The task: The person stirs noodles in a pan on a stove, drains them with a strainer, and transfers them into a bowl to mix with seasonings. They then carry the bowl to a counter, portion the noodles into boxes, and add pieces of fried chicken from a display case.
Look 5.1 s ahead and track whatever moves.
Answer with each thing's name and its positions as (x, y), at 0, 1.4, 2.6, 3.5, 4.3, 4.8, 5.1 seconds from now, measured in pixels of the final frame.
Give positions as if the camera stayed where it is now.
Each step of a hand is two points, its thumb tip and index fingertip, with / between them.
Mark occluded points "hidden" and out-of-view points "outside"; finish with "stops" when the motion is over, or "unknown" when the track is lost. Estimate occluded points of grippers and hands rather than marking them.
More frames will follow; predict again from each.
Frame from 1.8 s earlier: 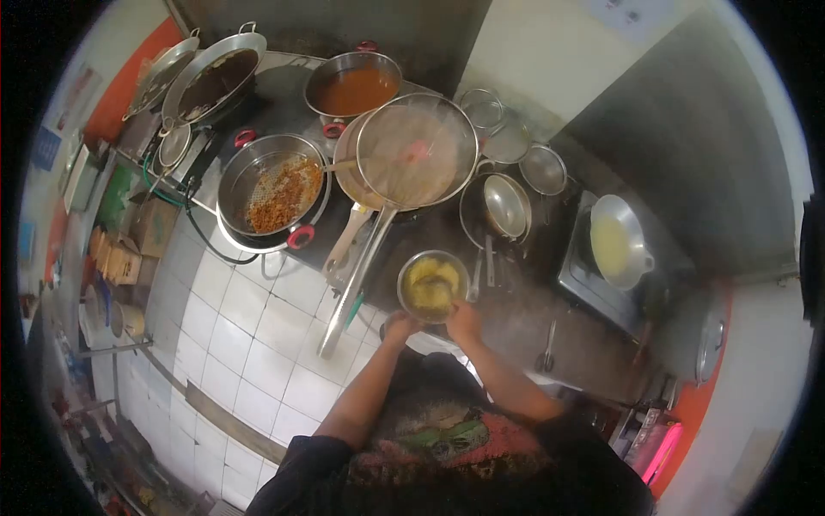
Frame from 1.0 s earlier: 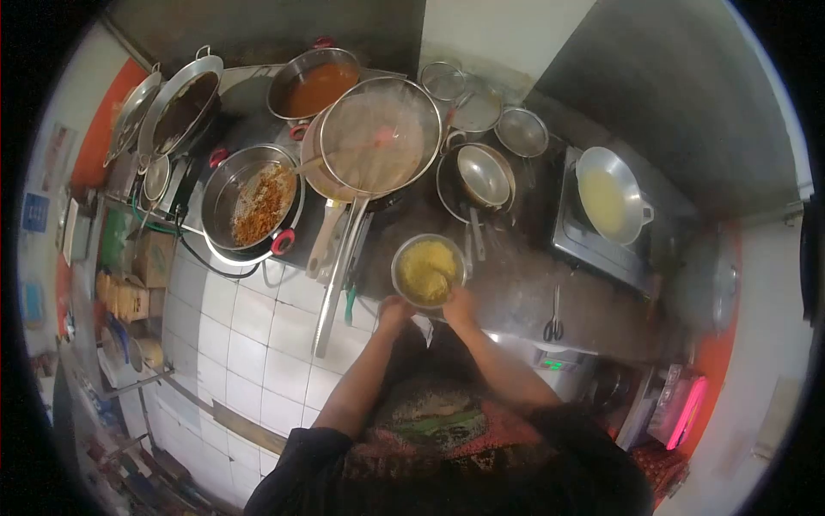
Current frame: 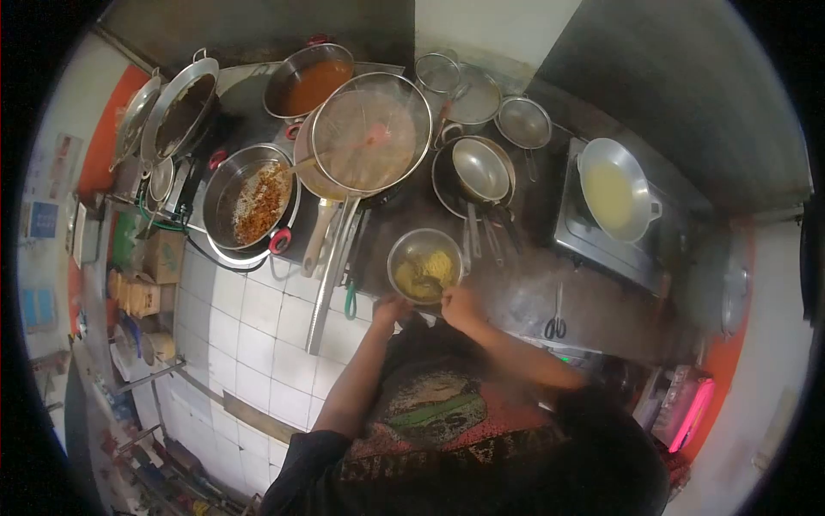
metal spoon: (432, 285) (429, 279) (444, 263) (442, 267) (444, 268) (448, 257) (440, 291)
right hand: (445, 296)/(445, 295) (439, 294)/(440, 290) (448, 278)/(447, 275) (454, 282)/(454, 279) (454, 282)/(454, 280) (454, 269)/(457, 266) (455, 298)/(457, 298)

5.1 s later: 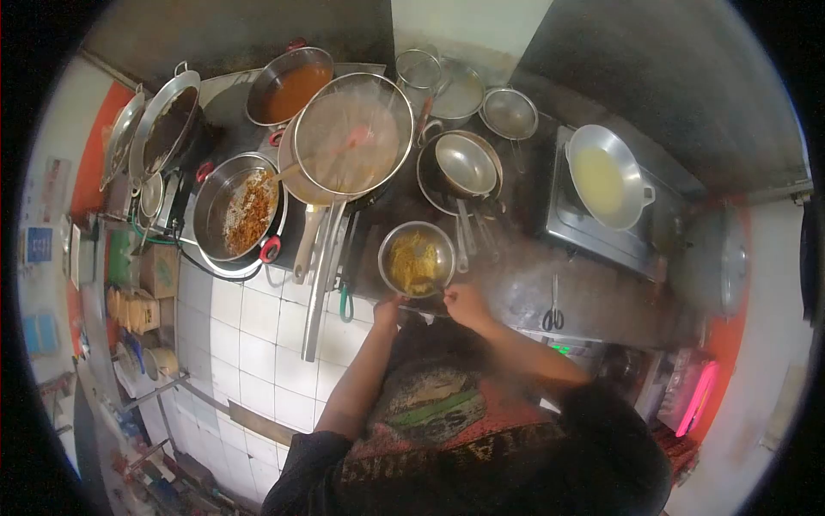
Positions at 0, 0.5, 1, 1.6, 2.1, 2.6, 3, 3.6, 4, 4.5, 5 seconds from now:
metal spoon: (432, 290) (426, 248) (427, 265) (421, 253) (430, 246) (410, 275) (411, 265) (413, 256) (418, 246) (410, 264) (403, 266)
left hand: (398, 295)/(403, 296) (398, 292)/(401, 292) (395, 292)/(396, 291) (390, 287)/(390, 287) (389, 287)/(388, 286) (384, 284)/(382, 284) (385, 292)/(386, 286) (389, 289)/(389, 288) (390, 291)/(390, 288) (388, 289)/(389, 287) (380, 286)/(380, 286)
right hand: (448, 296)/(449, 296) (432, 258)/(434, 256) (438, 275)/(439, 271) (432, 265)/(434, 267) (439, 260)/(442, 257) (427, 281)/(427, 278) (425, 276)/(427, 278) (423, 269)/(424, 268) (426, 260)/(425, 266) (424, 274)/(425, 273) (422, 271)/(417, 264)

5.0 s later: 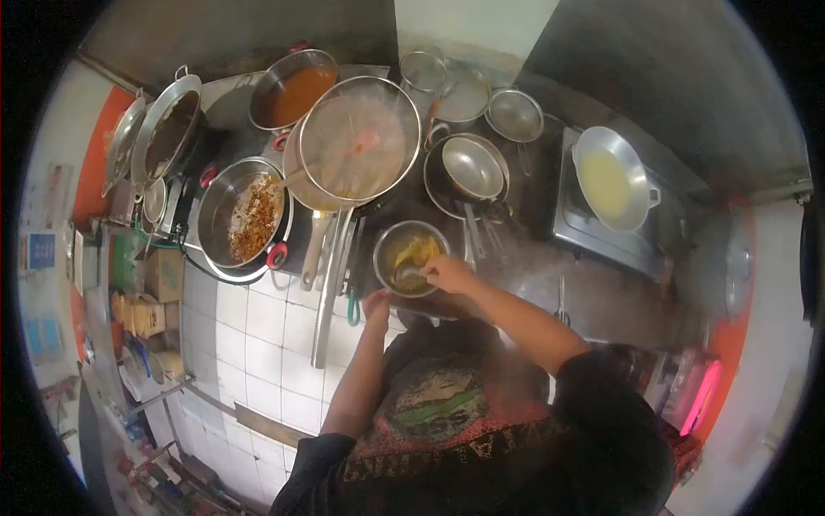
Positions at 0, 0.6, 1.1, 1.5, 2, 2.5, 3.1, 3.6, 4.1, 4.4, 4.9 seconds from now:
metal spoon: (411, 272) (438, 269) (424, 280) (431, 265) (422, 282) (430, 277) (428, 244) (430, 251) (422, 252) (430, 268) (429, 276)
left hand: (388, 291)/(388, 291) (392, 293)/(391, 293) (401, 300)/(403, 296) (400, 297)/(402, 295) (400, 293)/(396, 290) (394, 295)/(396, 294) (392, 289)/(392, 289) (394, 297)/(396, 291) (399, 294)/(398, 292) (399, 294)/(399, 291) (403, 296)/(405, 296)
right hand: (430, 277)/(425, 270) (445, 263)/(450, 264) (435, 289)/(441, 292) (437, 276)/(440, 278) (435, 289)/(439, 289) (435, 289)/(439, 291) (432, 255)/(435, 257) (439, 271)/(443, 271) (428, 266)/(431, 268) (442, 281)/(445, 282) (440, 286)/(442, 288)

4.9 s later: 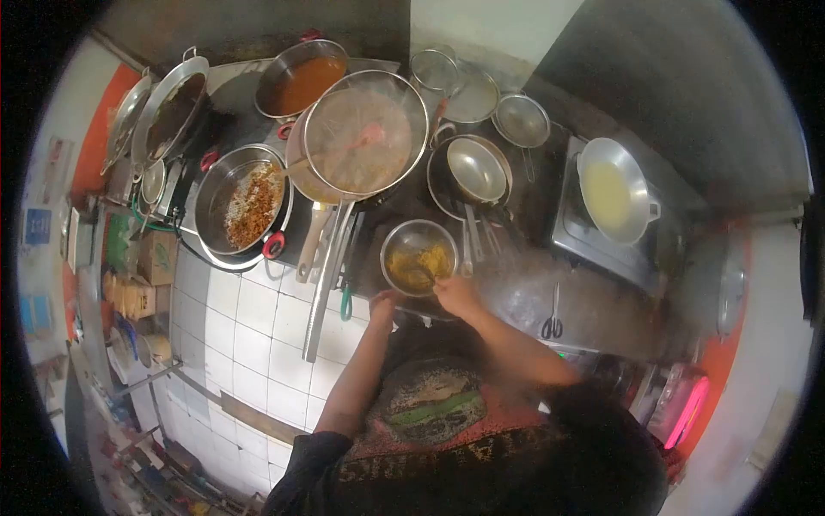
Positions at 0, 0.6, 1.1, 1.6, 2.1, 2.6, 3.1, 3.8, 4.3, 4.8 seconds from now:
metal spoon: (427, 275) (432, 287) (435, 283) (415, 258) (433, 279) (421, 261) (420, 244) (429, 248) (437, 257) (446, 272)
right hand: (437, 286)/(439, 288) (442, 295)/(445, 291) (442, 295)/(446, 291) (420, 270)/(420, 264) (447, 290)/(446, 280) (431, 272)/(433, 268) (431, 256)/(430, 246) (441, 264)/(443, 264) (441, 266)/(445, 271) (451, 279)/(456, 279)

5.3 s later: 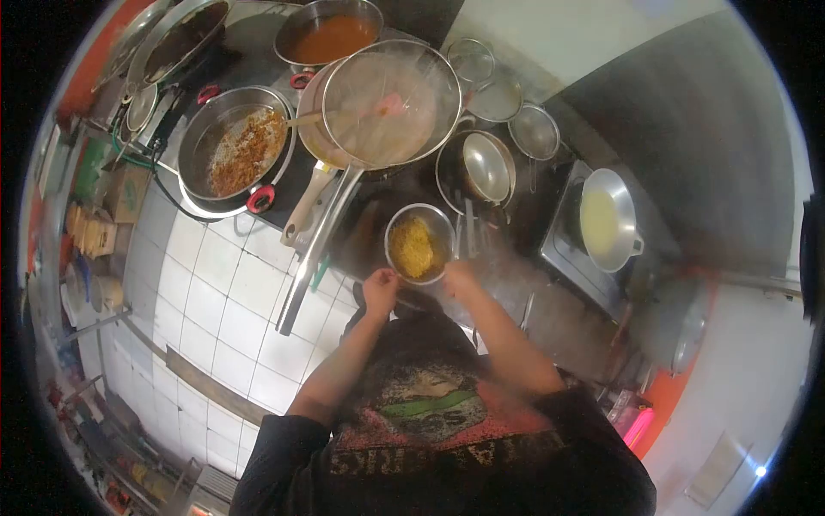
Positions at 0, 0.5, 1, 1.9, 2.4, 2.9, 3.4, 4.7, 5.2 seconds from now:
metal spoon: (441, 258) (420, 271) (438, 265) (436, 254) (422, 265) (435, 255) (431, 246) (424, 259) (424, 268)
left hand: (396, 275)/(395, 277) (393, 277)/(392, 278) (391, 277)/(389, 275) (390, 270)/(390, 270) (387, 268)/(389, 268) (385, 272)/(381, 270) (379, 273)/(376, 271) (385, 269)/(383, 268) (385, 268)/(383, 265)
right hand: (444, 267)/(442, 272) (429, 284)/(430, 279) (446, 281)/(447, 275) (439, 267)/(440, 266) (428, 271)/(428, 270) (444, 254)/(442, 257) (436, 254)/(441, 249) (433, 266)/(435, 261) (430, 276)/(433, 273)

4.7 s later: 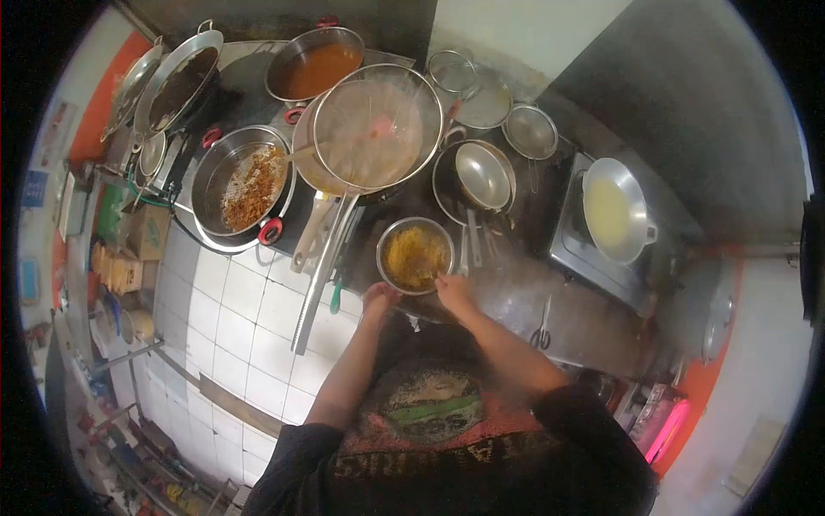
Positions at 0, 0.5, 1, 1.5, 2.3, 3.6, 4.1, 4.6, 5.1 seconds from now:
metal spoon: (428, 273) (431, 282) (441, 264) (450, 261) (425, 274) (437, 260) (439, 259) (438, 268) (441, 275)
left hand: (394, 286)/(392, 285) (394, 285)/(392, 282) (415, 294)/(414, 295) (412, 293)/(415, 293) (398, 286)/(395, 285) stops

